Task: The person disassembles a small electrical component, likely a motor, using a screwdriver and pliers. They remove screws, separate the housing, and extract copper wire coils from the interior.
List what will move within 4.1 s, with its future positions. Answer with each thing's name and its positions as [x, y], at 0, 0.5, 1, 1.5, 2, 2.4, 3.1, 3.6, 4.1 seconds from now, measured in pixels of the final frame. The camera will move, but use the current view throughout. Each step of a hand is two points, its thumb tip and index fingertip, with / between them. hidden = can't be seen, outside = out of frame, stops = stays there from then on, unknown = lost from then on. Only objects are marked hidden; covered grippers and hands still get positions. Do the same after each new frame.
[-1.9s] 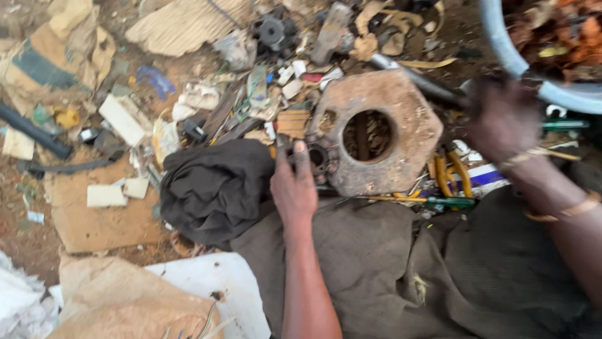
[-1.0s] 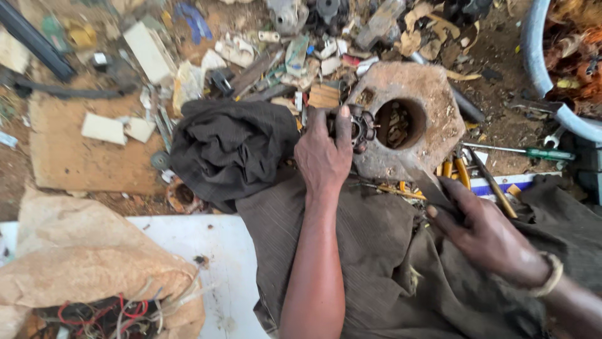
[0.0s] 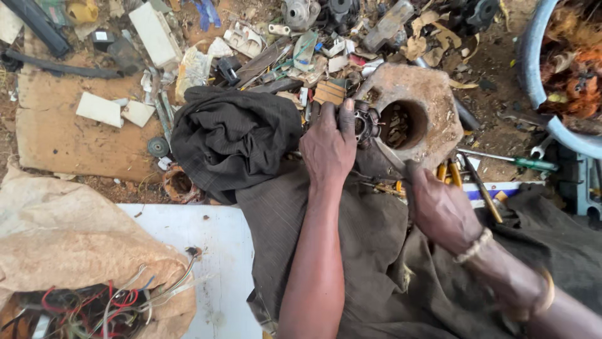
dark round motor stator with copper wire: [359, 123] [360, 123] [362, 123] [360, 125] [372, 131] [371, 142] [371, 146] [372, 149] [379, 165]
flat metal blade: [394, 159] [418, 158] [390, 162] [500, 151] [503, 158] stops
left hand: [348, 105]/[336, 116] [350, 102]/[337, 111] [349, 104]/[337, 108] [338, 101]/[348, 111] [350, 103]/[369, 109] [352, 109]/[374, 117] [356, 112]/[369, 112] [357, 113]/[374, 119] [365, 130]/[375, 140]
right hand: [415, 194]/[416, 173] [423, 187]/[434, 167] [417, 188]/[421, 175] [507, 164]/[520, 162] [397, 153]/[393, 141] [389, 159]/[390, 149] [399, 170]/[399, 160] [398, 169]/[394, 158] [399, 189]/[398, 172]

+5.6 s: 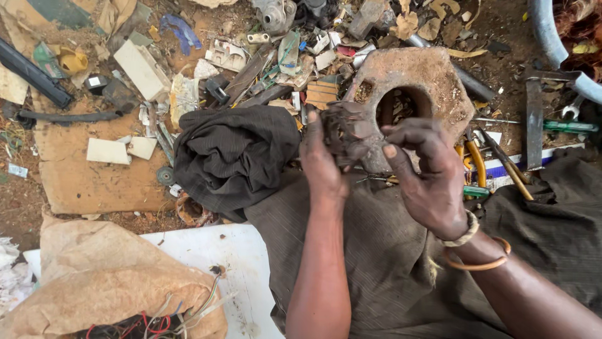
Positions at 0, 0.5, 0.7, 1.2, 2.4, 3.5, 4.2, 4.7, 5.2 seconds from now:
dark round motor stator with copper wire: [348, 134] [349, 141] [373, 150] [423, 180] [411, 172] [388, 149] [378, 146] [390, 155] [408, 140]
left hand: [314, 117]/[340, 112] [329, 121]/[350, 122] [349, 125]/[372, 127] [408, 180]/[403, 174] [383, 174]/[384, 175] [357, 143]/[348, 140] [359, 139]/[357, 138] [374, 150]/[367, 139] [376, 151]/[378, 140]
right hand: [391, 148]/[396, 137] [341, 178]/[370, 119] [344, 189]/[384, 107] [401, 200]/[439, 139] [407, 199]/[402, 144] [466, 215]/[465, 191] outside outside outside

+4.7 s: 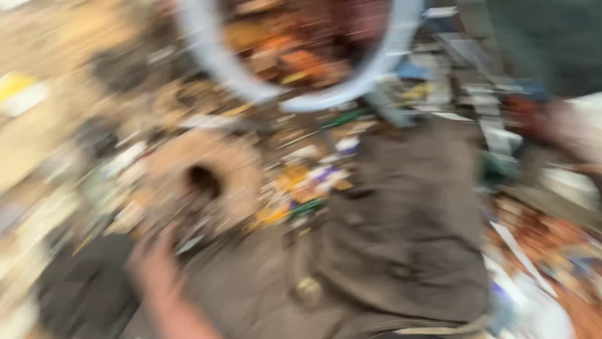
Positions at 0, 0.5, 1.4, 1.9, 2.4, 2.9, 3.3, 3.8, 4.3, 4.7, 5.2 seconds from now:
dark round motor stator with copper wire: [196, 221] [182, 212] [147, 228] [156, 220] [157, 228] [182, 252] [191, 254] [187, 237] [179, 245] [165, 273] [161, 302]
blue-handled snips: [434, 151] [350, 219] [242, 255] hidden hidden hidden hidden hidden hidden hidden hidden
left hand: [170, 229]/[166, 221] [173, 228]/[169, 219] [149, 238]/[143, 230] [147, 222]/[140, 219] [157, 230]/[150, 227] [163, 258]/[155, 255] [138, 261]/[136, 263] [191, 257]/[189, 248] [174, 256]/[173, 249] [154, 284]/[159, 270] [144, 315]/[139, 315]
right hand: [514, 124]/[519, 95] [350, 233]/[341, 191] [237, 284]/[246, 277] [352, 233]/[368, 198] [320, 214]/[325, 139] [201, 285]/[195, 216] [205, 288]/[184, 225] [192, 259]/[191, 196] [172, 261]/[190, 203] [188, 297]/[175, 229] [197, 323]/[178, 248]

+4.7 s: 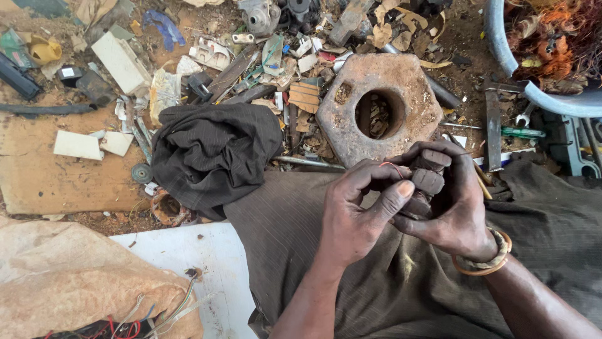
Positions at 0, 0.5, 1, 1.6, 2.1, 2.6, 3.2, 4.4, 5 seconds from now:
dark round motor stator with copper wire: [422, 184] [436, 212] [474, 273] [454, 291] [474, 259] [389, 157] [390, 179] [400, 139] [349, 130]
crumpled dark striped cloth: [215, 156] [215, 156] [215, 156] [215, 156] [215, 156] [221, 146] [307, 195] [206, 129] [206, 129]
left hand: [408, 188]/[405, 177] [415, 214]/[410, 211] [417, 219]/[417, 217] [417, 239]/[416, 245] [465, 298]/[455, 231] [252, 164]/[220, 141] [246, 195]/[256, 177] [348, 95]/[349, 90] [350, 105]/[338, 107]
right hand: [393, 218]/[426, 146] [407, 249]/[425, 167] [441, 308]/[452, 208] [429, 298]/[442, 235] [432, 271]/[509, 214] [366, 191]/[383, 107] [340, 209]/[333, 181] [376, 173]/[395, 108] [412, 157]/[388, 131]

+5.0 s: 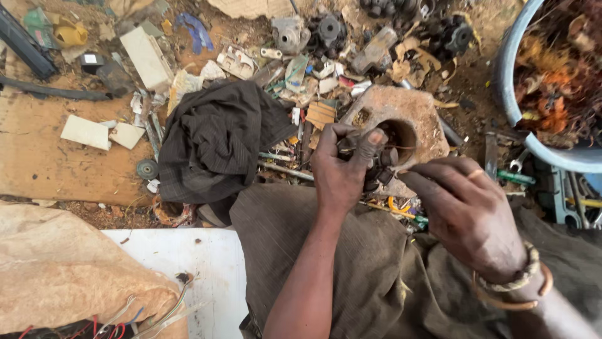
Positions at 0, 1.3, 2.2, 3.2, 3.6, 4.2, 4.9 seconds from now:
dark round motor stator with copper wire: [369, 162] [370, 170] [363, 167] [371, 144] [370, 142] [368, 152] [368, 146]
left hand: [377, 140]/[360, 139] [361, 141]/[361, 146] [354, 124]/[374, 139] [338, 129]/[352, 132] [341, 129]/[348, 131] [346, 130]/[346, 143] [341, 127]/[344, 135]
right hand: [429, 197]/[411, 170] [405, 188]/[398, 182] [419, 153]/[408, 129] [380, 169]/[389, 149] [385, 162]/[402, 139] [386, 176]/[379, 159] [392, 154]/[394, 139]

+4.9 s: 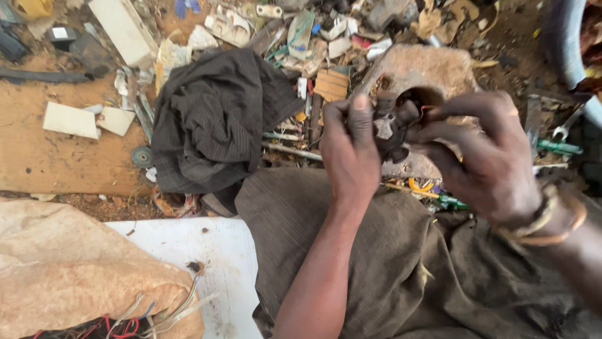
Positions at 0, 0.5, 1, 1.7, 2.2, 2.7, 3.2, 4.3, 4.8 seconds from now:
dark round motor stator with copper wire: [392, 128] [442, 179] outside outside outside [546, 267] [597, 250] [601, 269] [571, 243]
left hand: [359, 107]/[362, 114] [405, 142]/[417, 148] outside outside outside [579, 301]/[520, 260] outside/[552, 256] outside/[553, 257] [547, 234]/[532, 213]
right hand: [424, 139]/[428, 122] [476, 216]/[532, 154] outside [521, 311]/[529, 288] outside/[577, 310] [555, 272]/[558, 250] [598, 265]/outside [598, 279]/outside [563, 285]/outside

